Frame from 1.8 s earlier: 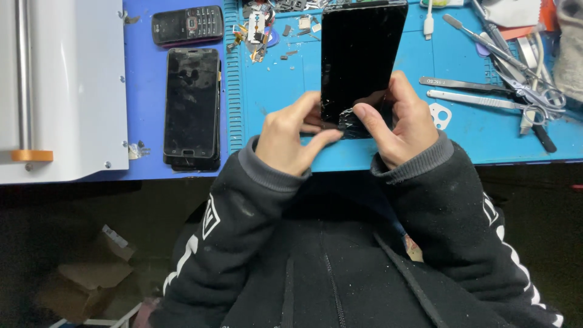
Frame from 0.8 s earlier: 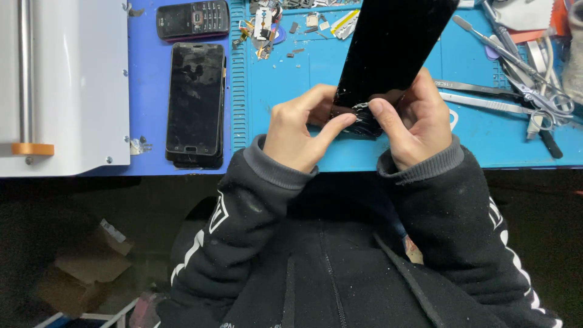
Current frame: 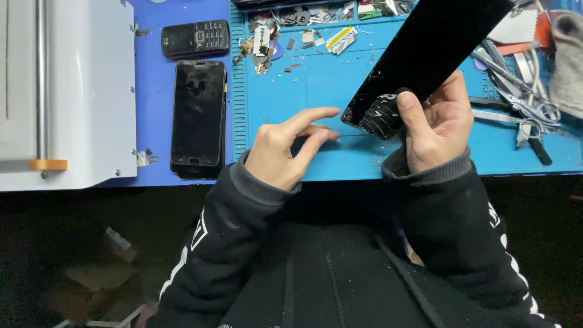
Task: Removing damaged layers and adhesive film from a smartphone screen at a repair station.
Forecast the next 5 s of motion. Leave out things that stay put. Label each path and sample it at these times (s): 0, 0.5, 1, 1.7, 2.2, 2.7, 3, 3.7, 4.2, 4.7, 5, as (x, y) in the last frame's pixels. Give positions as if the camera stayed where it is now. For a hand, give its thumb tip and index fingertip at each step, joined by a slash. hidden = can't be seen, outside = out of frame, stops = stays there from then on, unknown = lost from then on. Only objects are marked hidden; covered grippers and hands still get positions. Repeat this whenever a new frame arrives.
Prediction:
black smartphone with cracked screen: (424, 58) (411, 64) (383, 75) (379, 78) (374, 77) (379, 76) (379, 77) (374, 79) (410, 54) (354, 51) (373, 57)
left hand: (325, 135)/(334, 110) (310, 113)/(316, 100) (343, 104)/(344, 86) (340, 114)/(337, 100) (335, 95)/(337, 82) (342, 90)/(341, 81) (340, 119)/(336, 107) (336, 126)/(331, 114) (333, 113)/(329, 88) (340, 90)/(336, 88) (347, 97)/(350, 84)
right hand: (402, 94)/(420, 77) (394, 103)/(409, 82) (382, 107)/(393, 94) (377, 107)/(389, 98) (376, 107)/(386, 98) (377, 106)/(386, 94) (377, 108)/(388, 96) (376, 108)/(386, 98) (410, 86)/(409, 73) (410, 87)/(381, 90) (355, 104)/(372, 73)

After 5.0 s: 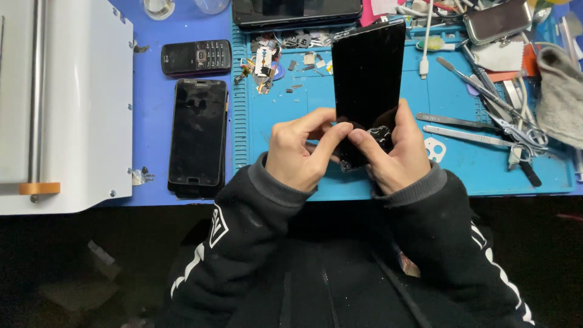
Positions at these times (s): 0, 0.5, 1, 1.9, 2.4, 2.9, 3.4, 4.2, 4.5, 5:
left hand: (346, 128)/(348, 116) (344, 126)/(343, 123) (350, 127)/(346, 133) (347, 120)/(348, 119) (346, 120)/(344, 123) (344, 118)/(338, 130) (343, 118)/(337, 129) (347, 120)/(335, 132) (344, 117)/(335, 130) (344, 116)/(333, 127)
right hand: (352, 133)/(367, 106) (355, 139)/(366, 109) (364, 129)/(369, 106) (364, 136)/(369, 116) (364, 138)/(370, 116) (362, 137)/(369, 116) (359, 139)/(364, 115) (367, 126)/(367, 106) (361, 139)/(364, 110) (359, 138)/(363, 111)

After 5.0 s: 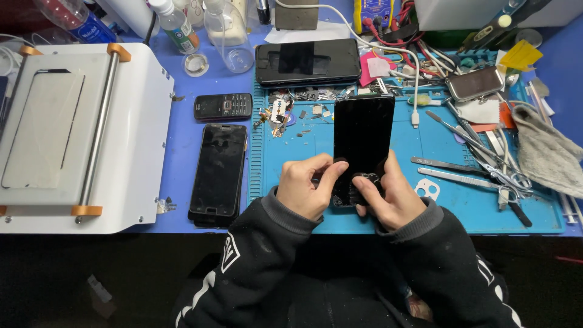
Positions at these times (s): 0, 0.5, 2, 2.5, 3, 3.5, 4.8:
black smartphone with cracked screen: (363, 150) (363, 150) (359, 145) (358, 148) (360, 147) (356, 145) (348, 142)

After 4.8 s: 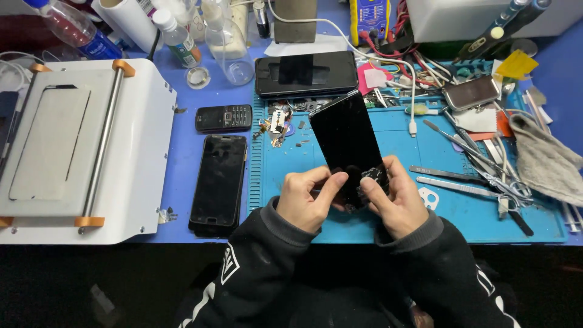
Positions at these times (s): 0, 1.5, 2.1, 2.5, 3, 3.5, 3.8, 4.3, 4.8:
right hand: (365, 183)/(368, 173) (359, 196)/(364, 174) (358, 201)/(363, 177) (358, 199)/(366, 178) (359, 198)/(370, 177) (357, 196)/(363, 165) (358, 204)/(360, 177) (358, 205)/(358, 175) (358, 199)/(359, 172)

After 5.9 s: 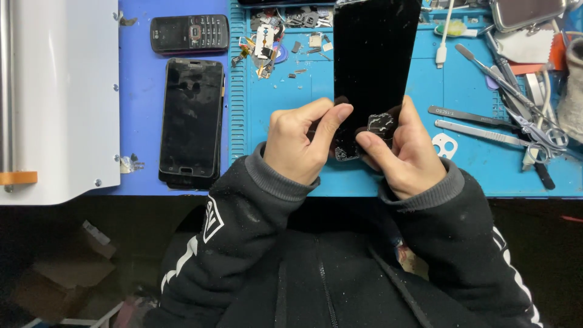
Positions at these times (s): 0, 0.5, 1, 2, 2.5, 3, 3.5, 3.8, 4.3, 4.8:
black smartphone with cracked screen: (373, 77) (374, 75) (373, 76) (344, 64) (326, 77) (324, 84) (311, 75) (320, 76) (330, 80) (291, 58)
left hand: (345, 108)/(333, 128) (350, 112)/(338, 127) (349, 115)/(341, 125) (329, 94)/(328, 108) (335, 119)/(334, 97) (350, 117)/(348, 116) (337, 106)/(331, 103) (343, 104)/(339, 101) (353, 115)/(348, 109) (317, 84)/(314, 95)
right hand: (362, 139)/(370, 100) (360, 137)/(371, 92) (363, 132)/(373, 94) (379, 122)/(381, 94) (382, 119)/(379, 93) (368, 126)/(371, 101) (383, 112)/(367, 90) (368, 126)/(365, 98) (367, 121)/(365, 102) (368, 127)/(361, 103)

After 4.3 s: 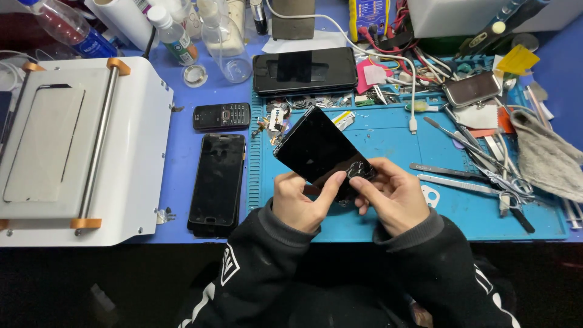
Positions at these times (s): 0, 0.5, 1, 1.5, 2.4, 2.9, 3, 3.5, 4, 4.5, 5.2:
black smartphone with cracked screen: (323, 153) (293, 139) (294, 143) (296, 144) (309, 167) (310, 167) (308, 166) (312, 172) stops
left hand: (341, 178)/(338, 174) (312, 157)/(311, 164) (314, 161)/(312, 161) (319, 165)/(316, 165) (330, 173)/(334, 171) (335, 179)/(337, 177) (332, 177)/(335, 177) (338, 181)/(345, 185) (334, 177)/(346, 189) (332, 174)/(344, 192) (332, 175)/(346, 197)
right hand: (356, 184)/(354, 169) (357, 188)/(350, 170) (355, 195)/(347, 184) (364, 179)/(359, 178) (356, 186)/(339, 182) (352, 189)/(342, 198) (356, 188)/(346, 203) (357, 185)/(345, 198) (354, 189)/(344, 201) (351, 189)/(342, 203) (358, 185)/(346, 209)

